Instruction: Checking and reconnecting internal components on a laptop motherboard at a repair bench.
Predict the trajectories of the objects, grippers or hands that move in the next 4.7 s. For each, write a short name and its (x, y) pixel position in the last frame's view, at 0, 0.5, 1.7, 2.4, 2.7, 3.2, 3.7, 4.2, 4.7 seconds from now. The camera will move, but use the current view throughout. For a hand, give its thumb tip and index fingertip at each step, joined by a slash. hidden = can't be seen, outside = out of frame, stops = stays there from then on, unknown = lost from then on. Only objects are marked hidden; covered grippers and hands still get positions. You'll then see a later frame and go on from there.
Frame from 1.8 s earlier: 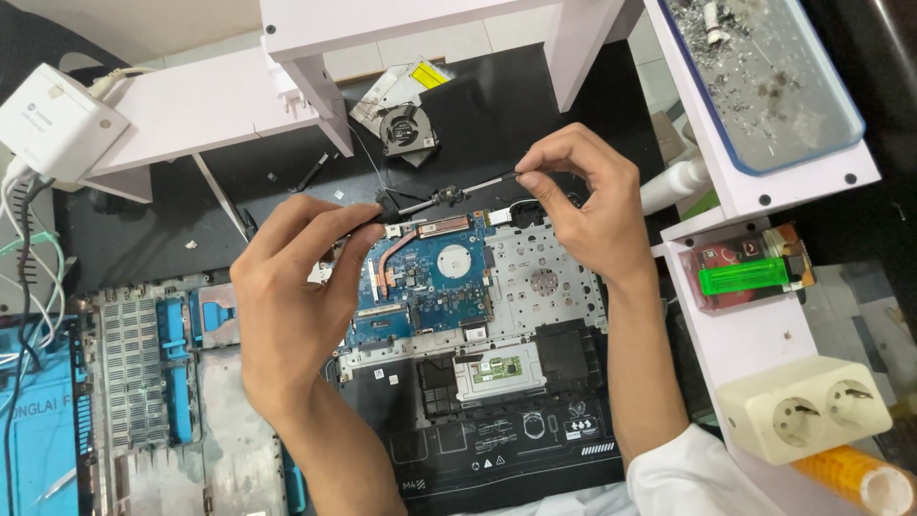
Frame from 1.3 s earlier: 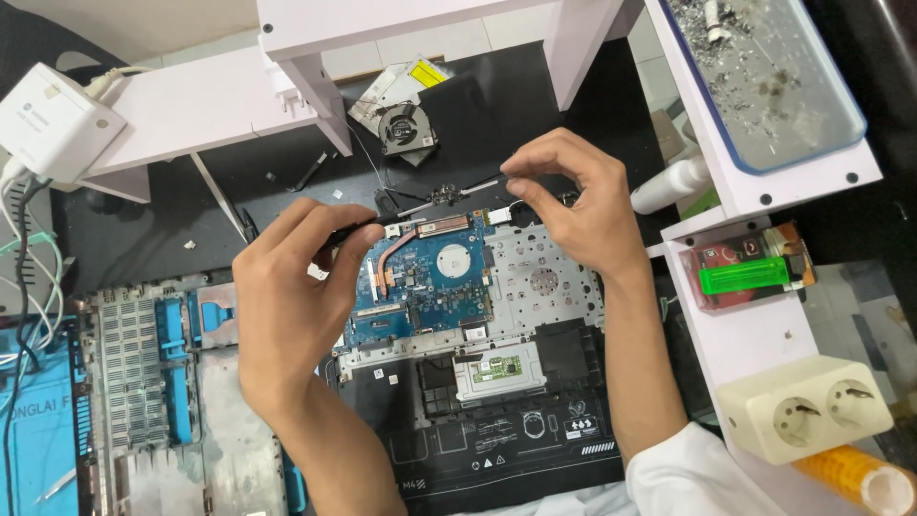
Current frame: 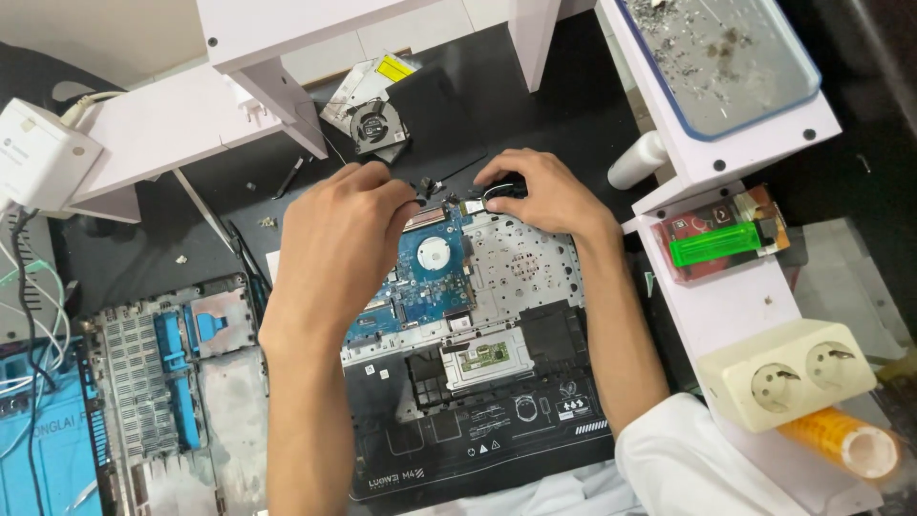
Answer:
left hand: (407, 206)/(404, 205) (428, 192)/(423, 188) (465, 176)/(469, 161) (463, 170)/(464, 156) (465, 175)/(468, 157) (475, 166)/(468, 168) (478, 179)/(478, 179) (485, 175)/(487, 173) (493, 178)/(491, 171)
right hand: (489, 211)/(482, 183) (489, 209)/(484, 186) (493, 205)/(497, 175) (492, 210)/(489, 176) (493, 213)/(487, 181) (500, 187)/(494, 173) (513, 199)/(494, 167) (507, 189)/(501, 171) (504, 185)/(501, 164)

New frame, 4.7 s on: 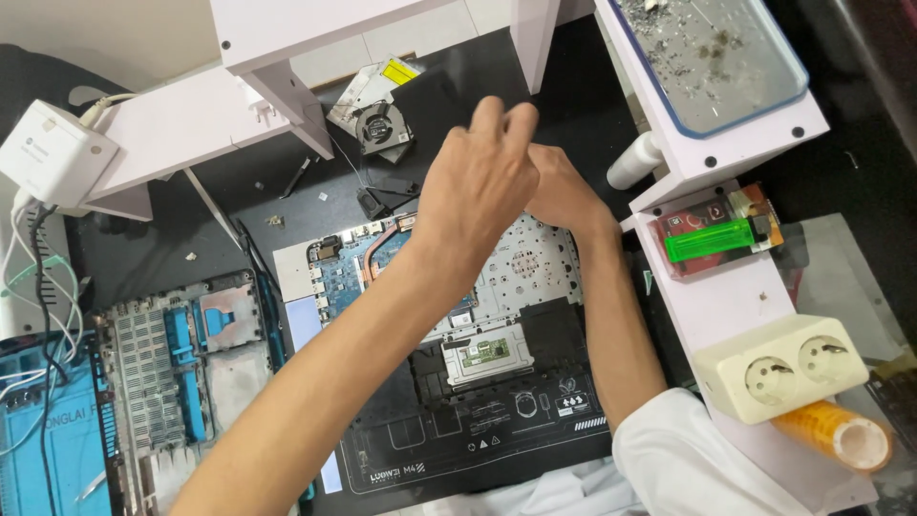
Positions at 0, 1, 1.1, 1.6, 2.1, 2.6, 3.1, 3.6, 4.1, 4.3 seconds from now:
black-handled precision screwdriver: hidden hidden hidden hidden hidden (425, 156) (430, 175) stops
left hand: (494, 170)/(493, 163) (487, 182)/(491, 179) (489, 180)/(493, 171) (476, 172)/(476, 168) (433, 167)/(441, 150) (386, 190)/(386, 191) (397, 200)/(395, 197) stops
right hand: (505, 179)/(503, 158) (503, 184)/(508, 176) (504, 180)/(511, 171) (518, 179)/(503, 160) (501, 176)/(501, 164) (499, 181)/(492, 176) stops

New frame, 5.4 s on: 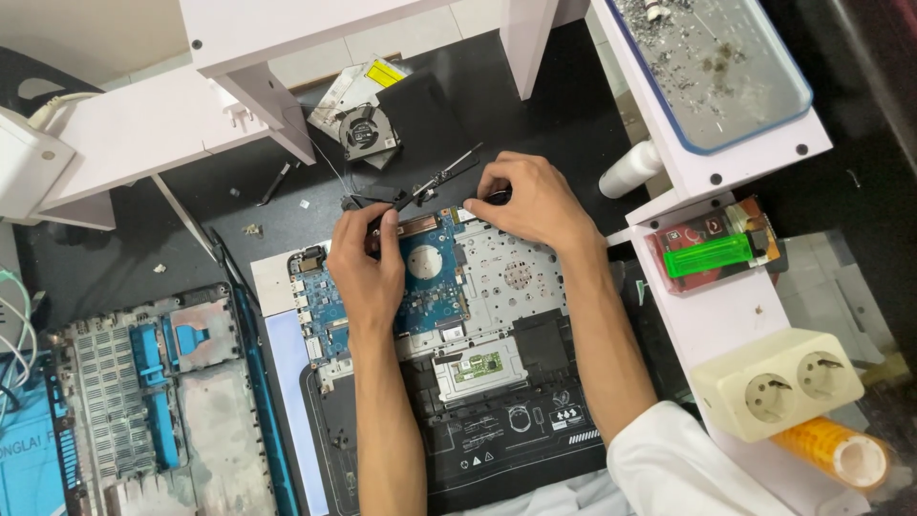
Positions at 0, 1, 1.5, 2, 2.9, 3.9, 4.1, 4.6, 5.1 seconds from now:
black-handled precision screwdriver: (423, 189) (417, 168) (462, 160) (468, 155) (485, 158) (455, 156) (452, 156) (453, 160) (456, 163)
left hand: (391, 213)/(387, 208) (391, 213)/(398, 222) (429, 194)/(440, 203) (437, 185)/(448, 200) (450, 183)/(453, 199) (425, 189)/(437, 204) (423, 191)/(433, 205) (424, 196)/(437, 211) (426, 198)/(439, 214)
right hand: (472, 206)/(489, 199) (478, 198)/(484, 194) (494, 198)/(483, 193) (492, 195)/(481, 188) (496, 190)/(486, 184) (486, 186)/(493, 181) (491, 190)/(489, 181) (493, 199)/(488, 192) (492, 198)/(491, 191)

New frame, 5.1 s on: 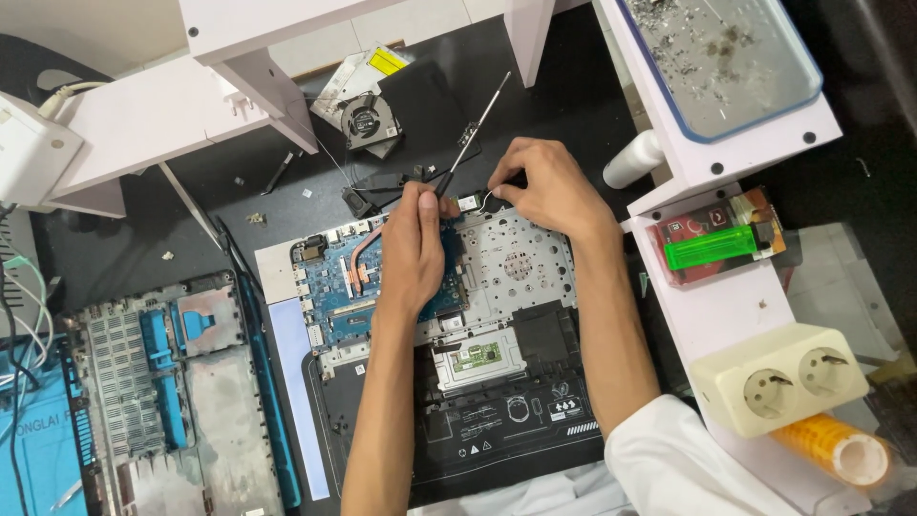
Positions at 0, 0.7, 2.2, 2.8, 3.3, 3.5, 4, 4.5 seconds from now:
black-handled precision screwdriver: (460, 155) (487, 162) (522, 201) (506, 173) (501, 163) (502, 164) (501, 165) (507, 175)
left hand: (430, 190)/(443, 206) (489, 209)/(462, 187) (493, 223)/(483, 218) (479, 193)/(467, 198) (474, 188)/(463, 190) (474, 195)/(461, 196) (478, 191)/(462, 194) (474, 197)/(467, 191)
right hand: (498, 190)/(496, 184) (500, 189)/(493, 179) (512, 180)/(511, 171) (509, 185)/(505, 173) (511, 183)/(507, 172) (510, 184)/(506, 173) (504, 194)/(505, 178) (503, 194)/(504, 181)

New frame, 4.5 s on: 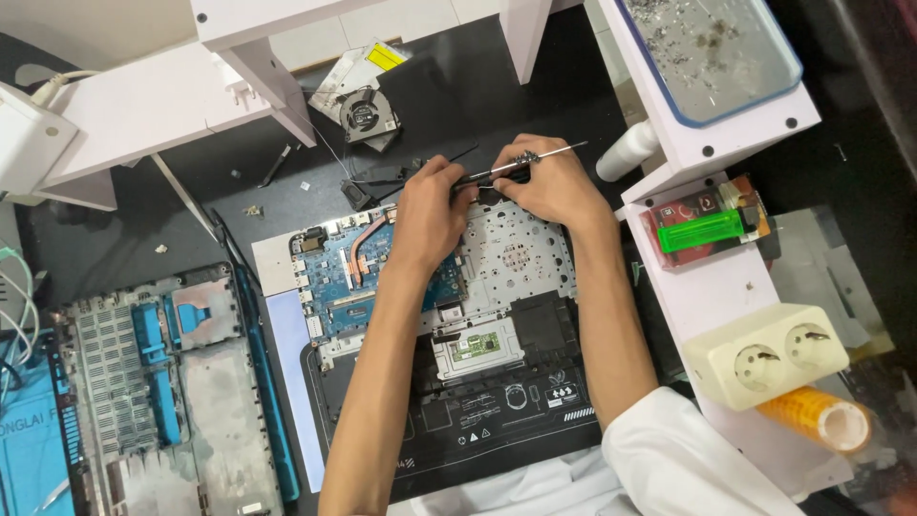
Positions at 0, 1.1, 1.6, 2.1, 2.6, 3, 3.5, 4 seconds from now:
black-handled precision screwdriver: (504, 166) (522, 172) (511, 178) (503, 174) (504, 170) (512, 165) (511, 152) (507, 151)
left hand: (472, 188)/(465, 183) (471, 180)/(477, 173) (464, 176)/(474, 164) (458, 176)/(468, 166) (459, 175)/(463, 170) (449, 175)/(460, 172) stops
right hand: (499, 185)/(501, 173) (494, 183)/(498, 169) (493, 185)/(495, 171) (489, 182)/(492, 173) (498, 180)/(500, 164) (510, 173)/(507, 159) (506, 173)/(502, 154) (508, 174)/(501, 154)

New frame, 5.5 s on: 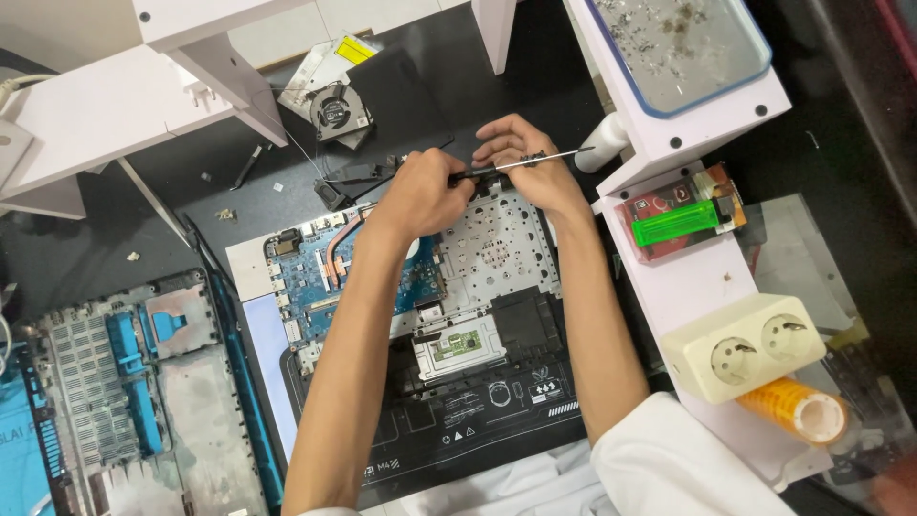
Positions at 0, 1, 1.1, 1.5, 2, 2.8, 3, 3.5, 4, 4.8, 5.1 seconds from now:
black-handled precision screwdriver: (509, 166) (495, 149) (497, 151) (506, 169) (503, 164) (458, 153) (460, 150) (460, 144) (466, 145) (463, 146) (465, 162)
left hand: (467, 182)/(465, 182) (452, 177)/(459, 172) (455, 178)/(461, 173) (460, 190)/(465, 187) (457, 188)/(462, 187) (440, 179)/(429, 183) (442, 178)/(431, 181) (432, 179)/(423, 177) (430, 179)/(429, 175) (428, 178)/(423, 176) (427, 178)/(435, 172)
right hand: (502, 159)/(482, 137) (488, 169)/(482, 148) stops

